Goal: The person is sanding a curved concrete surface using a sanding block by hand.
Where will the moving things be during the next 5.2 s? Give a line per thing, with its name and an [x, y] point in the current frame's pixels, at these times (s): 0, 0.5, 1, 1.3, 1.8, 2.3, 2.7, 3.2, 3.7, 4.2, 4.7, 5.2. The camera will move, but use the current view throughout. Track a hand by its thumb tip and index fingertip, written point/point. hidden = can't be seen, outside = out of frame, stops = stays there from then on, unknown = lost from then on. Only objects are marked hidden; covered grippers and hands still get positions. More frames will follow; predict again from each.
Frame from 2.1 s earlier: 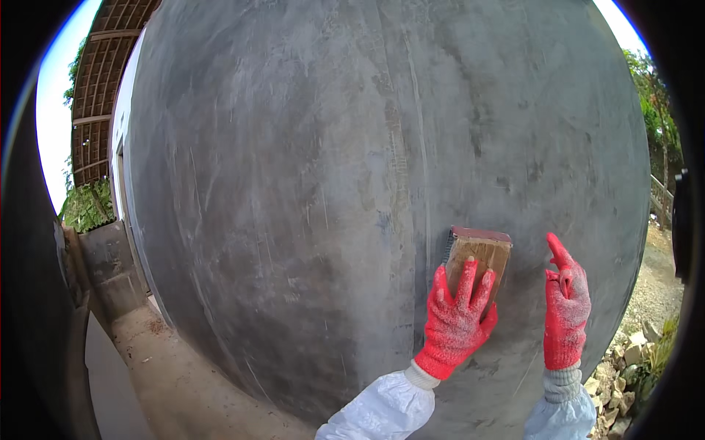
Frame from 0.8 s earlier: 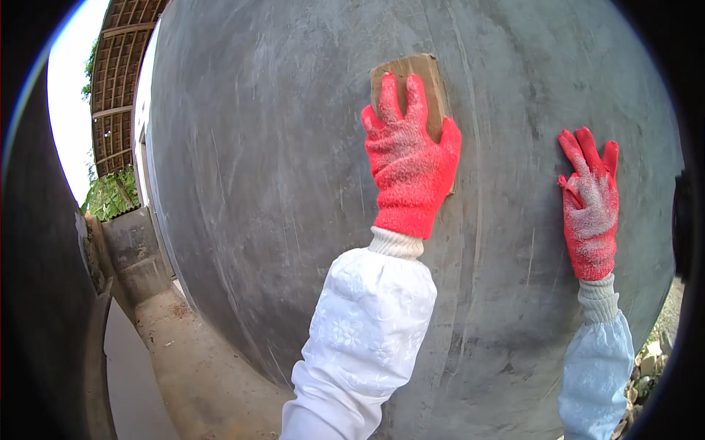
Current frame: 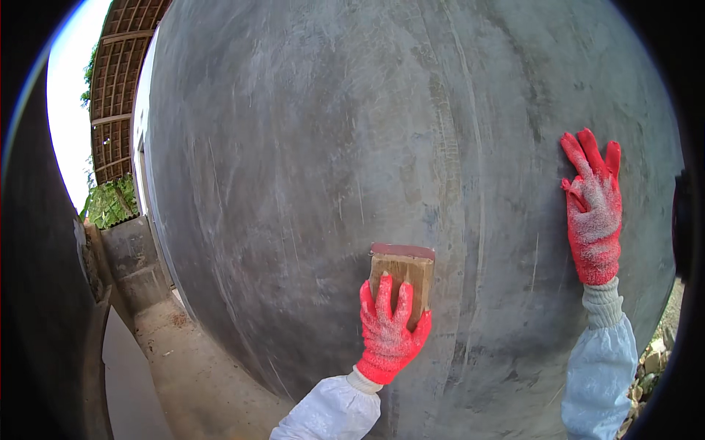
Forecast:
wooden sanding block: [400, 286] [437, 260] [392, 219] [346, 176] [326, 224] [323, 267] [336, 230] [361, 151] [355, 151] [371, 135] [380, 144] [397, 200]
left hand: [425, 309]/[406, 278] [464, 283]/[448, 246] [416, 235]/[393, 195] [366, 172]/[339, 134] [340, 225]/[319, 191] [341, 271]/[318, 242] [353, 231]/[325, 199] [386, 145]/[351, 108] [382, 143]/[349, 105] [397, 119]/[358, 84] [409, 139]/[377, 102] [424, 193]/[395, 150]
right hand: [578, 184]/[566, 158] [585, 185]/[570, 151] [590, 186]/[571, 145] [586, 191]/[572, 146] [588, 188]/[574, 141] [594, 185]/[572, 143] [589, 192]/[576, 147] [580, 190]/[567, 150] [575, 192]/[559, 150] [576, 177]/[573, 182] [578, 180]/[565, 150] [575, 185]/[568, 179]

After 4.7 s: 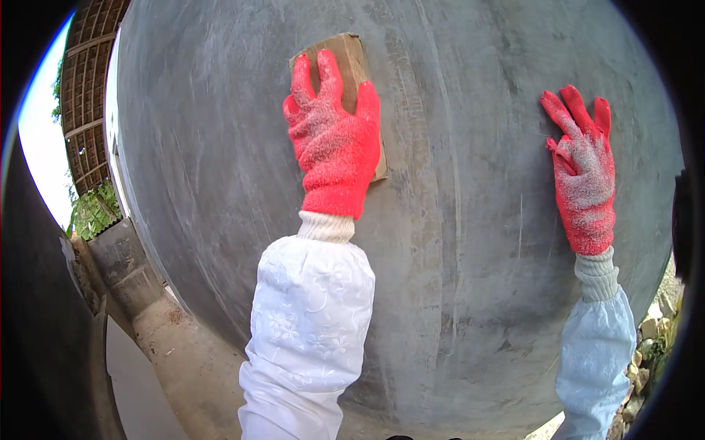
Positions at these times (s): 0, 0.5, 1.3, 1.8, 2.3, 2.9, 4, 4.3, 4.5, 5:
wooden sanding block: [338, 110] [361, 168] [332, 99] [390, 106] [455, 268] [521, 171] [592, 164] [609, 192] [629, 127] hidden
left hand: [370, 102]/[331, 65] [391, 159]/[354, 115] [358, 84]/[314, 49] [421, 89]/[381, 49] [484, 291]/[465, 251] unknown
right hand: [565, 140]/[550, 108] [562, 146]/[554, 140] [558, 141]/[549, 130] [488, 366]/[488, 347] [433, 315]/[456, 278] [490, 212]/[535, 160] [570, 197]/[617, 134] [591, 218]/[636, 162] [616, 147]/[647, 92] unknown

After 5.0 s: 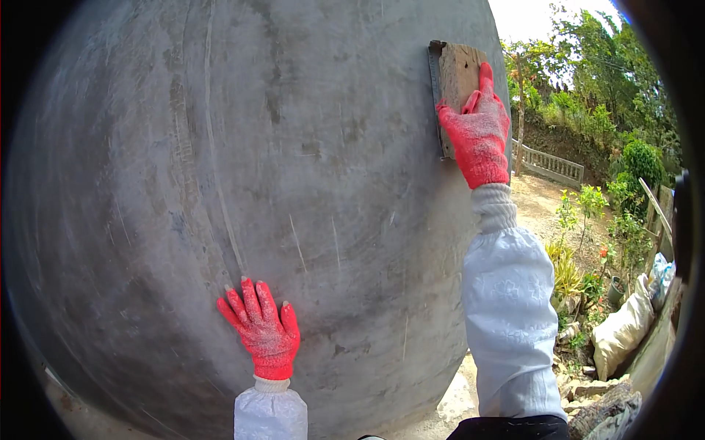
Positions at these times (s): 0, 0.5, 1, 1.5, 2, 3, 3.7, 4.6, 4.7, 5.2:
wooden sanding block: [463, 101] [477, 112] [482, 212] [485, 300] [489, 250] [513, 172] [479, 215] [447, 170] [448, 143] [390, 151]
left hand: [280, 304]/[257, 281] [275, 306]/[253, 282] [266, 307]/[243, 284] [265, 305]/[243, 282] [260, 308]/[236, 286] unknown
right hand: [446, 117]/[487, 77] [466, 120]/[501, 77] [467, 227]/[504, 179] [469, 309]/[506, 284] [474, 263]/[513, 228] [500, 170]/[535, 133] [459, 220]/[503, 179] [424, 191]/[471, 138] [425, 161]/[473, 111] [368, 173]/[418, 106]

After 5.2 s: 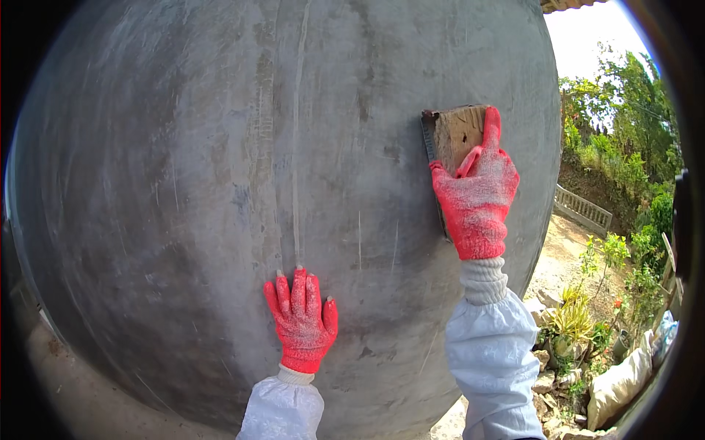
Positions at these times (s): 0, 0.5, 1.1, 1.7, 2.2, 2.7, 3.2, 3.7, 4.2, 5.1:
wooden sanding block: [460, 170] [419, 183] [444, 111] [378, 130] [332, 205] [295, 281] [293, 288] [229, 197] [222, 211] [247, 306]
left hand: [326, 301]/[308, 276] [326, 301]/[309, 277] [322, 344]/[300, 315] [307, 361]/[279, 331] [304, 365]/[276, 338] [297, 363]/[266, 336] [334, 325]/[291, 303] [267, 230]/[232, 191] [260, 248]/[229, 211] [275, 319]/[246, 299]
right hand: [437, 187]/[492, 133] [400, 186]/[450, 127] [420, 111]/[468, 65] [358, 148]/[402, 84] [310, 219]/[345, 151] [287, 300]/[308, 244] [293, 305]/[293, 285] [376, 356]/[389, 363] [413, 334]/[422, 343] [400, 410]/[396, 405]

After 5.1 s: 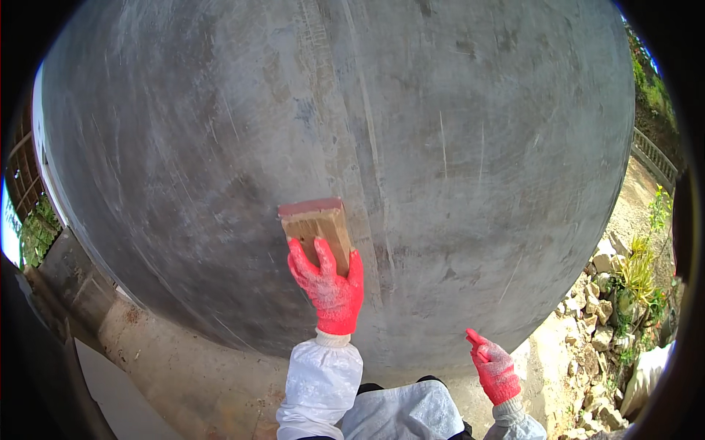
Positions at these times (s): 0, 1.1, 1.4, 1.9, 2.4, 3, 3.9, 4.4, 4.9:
wooden sanding block: [318, 242] [400, 206] [412, 271] [410, 240] [456, 267] [495, 211] [522, 280] [542, 273] [567, 253]
left hand: [351, 253]/[316, 236] [428, 224]/[405, 194] [439, 279]/[415, 261] [422, 308]/[399, 275] [401, 316]/[374, 286] [421, 309]/[402, 280] [434, 302]/[419, 274] [444, 295]/[437, 268] [450, 294]/[443, 268]
right hand: [474, 355]/[472, 349] [459, 374]/[461, 376] [443, 360]/[458, 334] [396, 257]/[430, 223] [428, 281]/[473, 248] [464, 233]/[517, 186] [492, 283]/[545, 254] [513, 273]/[566, 250] [536, 254]/[590, 232]

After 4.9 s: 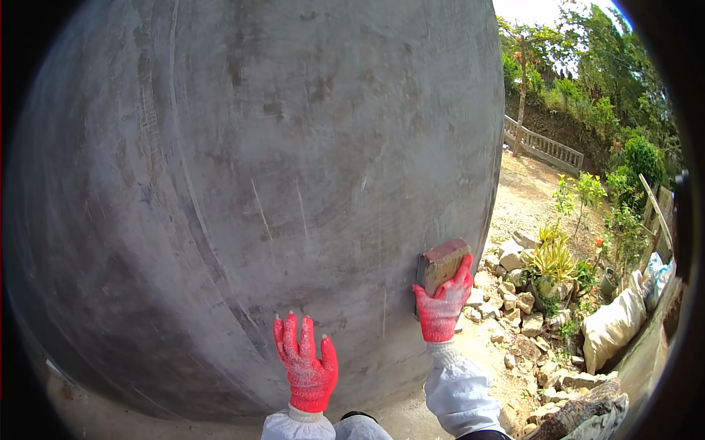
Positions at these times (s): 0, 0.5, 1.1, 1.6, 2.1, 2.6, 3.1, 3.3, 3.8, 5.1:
wooden sanding block: [444, 277] [459, 256] [463, 287] [472, 282] [491, 223] [501, 212] [486, 246] [473, 290] [470, 294] [432, 309]
left hand: [322, 341]/[305, 319] [307, 332]/[287, 312] [279, 328]/[244, 311] [282, 327]/[245, 309] stops
right hand: [411, 285]/[465, 251] [433, 269]/[484, 235] [442, 287]/[491, 258] [448, 285]/[497, 257] [471, 229]/[517, 195] [483, 215]/[523, 179] [470, 251]/[516, 217] [458, 292]/[503, 265] [454, 297]/[500, 271] [411, 311]/[465, 278]

